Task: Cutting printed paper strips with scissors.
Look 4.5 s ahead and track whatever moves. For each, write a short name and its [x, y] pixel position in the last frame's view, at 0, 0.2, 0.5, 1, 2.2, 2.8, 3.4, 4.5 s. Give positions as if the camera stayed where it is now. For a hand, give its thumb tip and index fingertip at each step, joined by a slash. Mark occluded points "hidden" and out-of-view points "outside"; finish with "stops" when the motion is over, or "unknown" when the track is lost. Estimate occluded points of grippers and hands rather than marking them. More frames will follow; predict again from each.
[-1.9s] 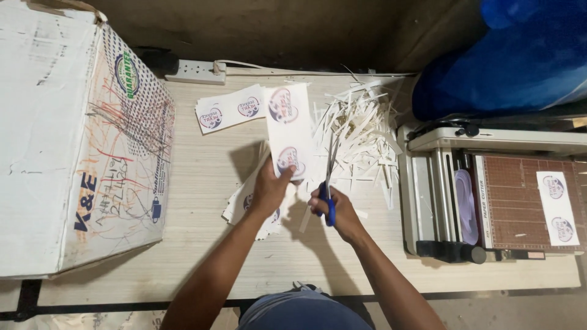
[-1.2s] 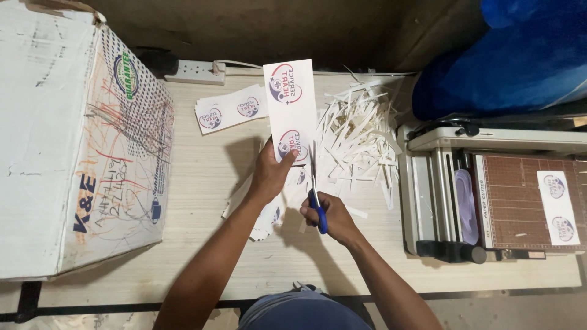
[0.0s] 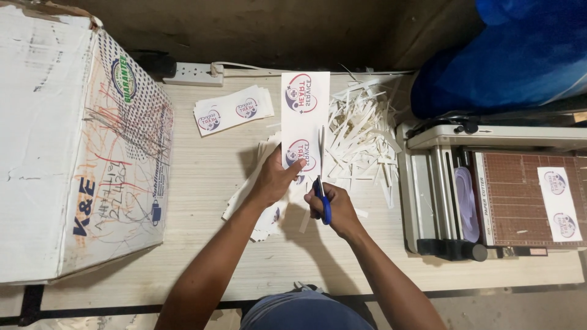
blue-handled scissors: [321, 183] [320, 183] [320, 183] [327, 180] [331, 168] [322, 190] [339, 180] [334, 182]
paper strip with two logos: [305, 124] [303, 124] [301, 126] [307, 144] [311, 150] [291, 186] [256, 159] [229, 117]
left hand: [305, 162]/[303, 149] [305, 162]/[301, 147] [304, 162]/[301, 150] [309, 178]/[308, 164] [313, 184]/[313, 170] [282, 170]/[281, 165] [233, 166]/[236, 166] [241, 170]/[236, 162]
right hand: [306, 195]/[311, 200] [305, 194]/[310, 202] [304, 194]/[311, 203] [308, 189]/[309, 194] [311, 175]/[314, 182] [313, 212]/[320, 212] [329, 195]/[335, 196] [329, 197]/[337, 200]

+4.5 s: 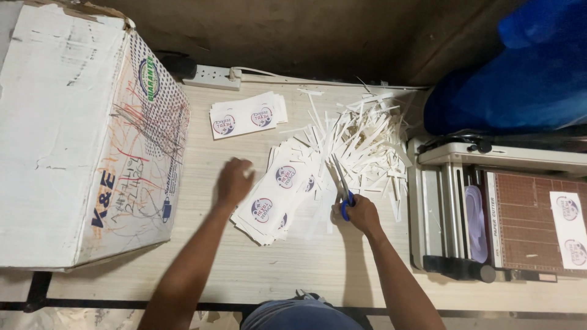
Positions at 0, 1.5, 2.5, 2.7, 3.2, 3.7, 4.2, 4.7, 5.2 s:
blue-handled scissors: [345, 191] [280, 188] [276, 189] [278, 188] [279, 187] [278, 188] [321, 190] [346, 191] [344, 190]
pile of paper trimmings: [362, 142] [366, 147] [375, 144] [375, 143] [377, 142] [375, 137] stops
left hand: [254, 173]/[250, 165] [277, 179]/[293, 183] [278, 181]/[292, 186] [279, 180]/[294, 185] [279, 181]/[294, 185] [279, 179]/[293, 183] [301, 185]/[300, 180] [278, 196]/[261, 179] [276, 194]/[263, 179]
right hand: [339, 205]/[346, 209] [315, 184]/[319, 165] [353, 201]/[346, 186] [329, 214]/[331, 197] [354, 199]/[362, 184] [309, 193]/[313, 186] [314, 208]/[315, 199] [337, 208]/[338, 202] [333, 205]/[338, 205]

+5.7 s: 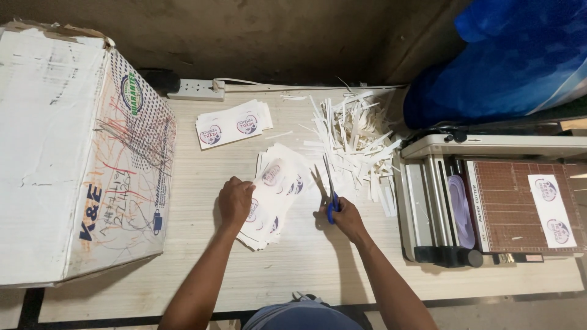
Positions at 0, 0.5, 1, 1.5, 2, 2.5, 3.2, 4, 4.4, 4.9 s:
blue-handled scissors: [332, 192] [328, 184] [321, 178] [307, 200] [310, 197] [319, 193] [341, 187] [366, 148] [340, 167] [312, 208]
paper strip with two logos: [260, 191] [265, 165] [256, 174] [250, 162] [254, 161] [267, 168] [287, 159] [309, 173] [285, 178] [260, 155]
left hand: [254, 187]/[250, 186] [265, 177]/[261, 172] [293, 180]/[294, 176] [289, 164]/[288, 160] [293, 163]/[292, 161] [305, 174]/[302, 169] [318, 176]/[316, 175] [281, 178]/[278, 173] [314, 191]/[310, 176] [292, 160]/[290, 159]
right hand: [321, 209]/[329, 211] [316, 190]/[309, 194] [303, 191]/[310, 190] [293, 216]/[297, 214] [296, 211]/[301, 216] [303, 204]/[309, 209] [325, 197]/[329, 204] [347, 163]/[351, 157] [319, 180]/[325, 182] [297, 225]/[302, 220]

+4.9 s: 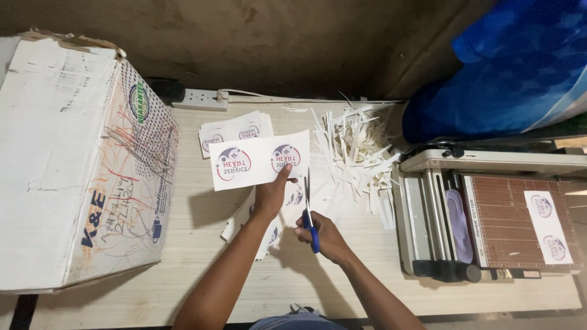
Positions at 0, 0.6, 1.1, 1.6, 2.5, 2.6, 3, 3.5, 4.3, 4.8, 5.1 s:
blue-handled scissors: [309, 214] [311, 205] [313, 206] [321, 199] [345, 189] [343, 187] [315, 209] [308, 207] [310, 203] stops
paper strip with two logos: [260, 160] [269, 161] [271, 161] [280, 172] [302, 172] [303, 167] [278, 140] [282, 139] [292, 144] [296, 146] [295, 148]
left hand: [290, 166]/[288, 165] [297, 166]/[294, 163] [301, 167]/[299, 164] [311, 181]/[306, 177] [306, 204]/[304, 195] [308, 195]/[307, 193] [289, 175]/[286, 167] [290, 173]/[289, 165] [299, 179]/[297, 170] [303, 182]/[301, 175] [302, 184]/[300, 179]
right hand: [293, 230]/[299, 226] [297, 218]/[302, 223] [298, 216]/[306, 223] [305, 211]/[310, 216] [327, 201]/[330, 200] [324, 199]/[327, 200] [300, 222]/[304, 221] [293, 222]/[298, 224] [296, 215]/[303, 221] [299, 210]/[306, 216] [300, 211]/[307, 220]

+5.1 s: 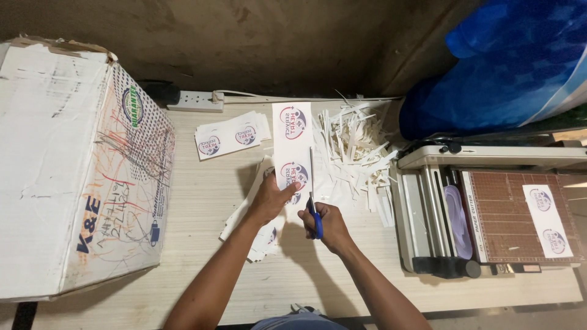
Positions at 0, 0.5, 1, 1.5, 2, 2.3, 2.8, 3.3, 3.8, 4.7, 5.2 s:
blue-handled scissors: [313, 200] [321, 193] [322, 192] [326, 183] [329, 182] [360, 160] [364, 170] [339, 177] [310, 209] [308, 205] [314, 199]
paper strip with two logos: [293, 148] [301, 158] [303, 160] [308, 165] [311, 168] [322, 188] [304, 182] [310, 172] [275, 137] [284, 134] [295, 144]
left hand: [301, 184]/[299, 179] [307, 194]/[303, 189] [307, 195]/[304, 188] [311, 202]/[309, 188] [314, 205]/[311, 188] [314, 220]/[311, 205] [272, 167]/[272, 163] [303, 182]/[299, 167] [283, 170]/[281, 162] [290, 167]/[288, 158] [297, 178]/[296, 169]
right hand: [299, 211]/[306, 220] [304, 203]/[306, 209] [304, 202]/[307, 209] [309, 189]/[309, 195] [310, 189]/[312, 195] [337, 169]/[338, 169] [344, 182]/[349, 177] [319, 188]/[323, 191] [296, 224]/[301, 223] [295, 219]/[302, 225] [298, 212]/[305, 219]

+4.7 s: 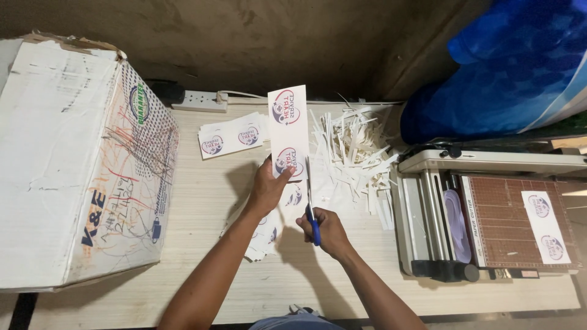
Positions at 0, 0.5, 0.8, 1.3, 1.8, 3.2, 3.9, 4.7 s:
blue-handled scissors: [310, 206] [315, 201] [315, 200] [317, 198] [322, 192] [329, 185] [331, 185] [331, 200]
paper strip with two logos: [288, 135] [299, 145] [299, 146] [302, 152] [305, 157] [311, 166] [308, 167] [273, 201]
left hand: [294, 168]/[291, 159] [300, 178]/[299, 170] [301, 179]/[302, 173] [302, 185]/[302, 177] [306, 190]/[305, 184] [311, 200]/[312, 193] [311, 201]/[309, 195] [246, 204]/[248, 202]
right hand: [297, 220]/[303, 226] [300, 213]/[306, 220] [300, 212]/[306, 218] [301, 209]/[307, 217] [306, 202]/[306, 208] [311, 190]/[313, 196] [314, 194]/[315, 197] [314, 213]/[326, 218]

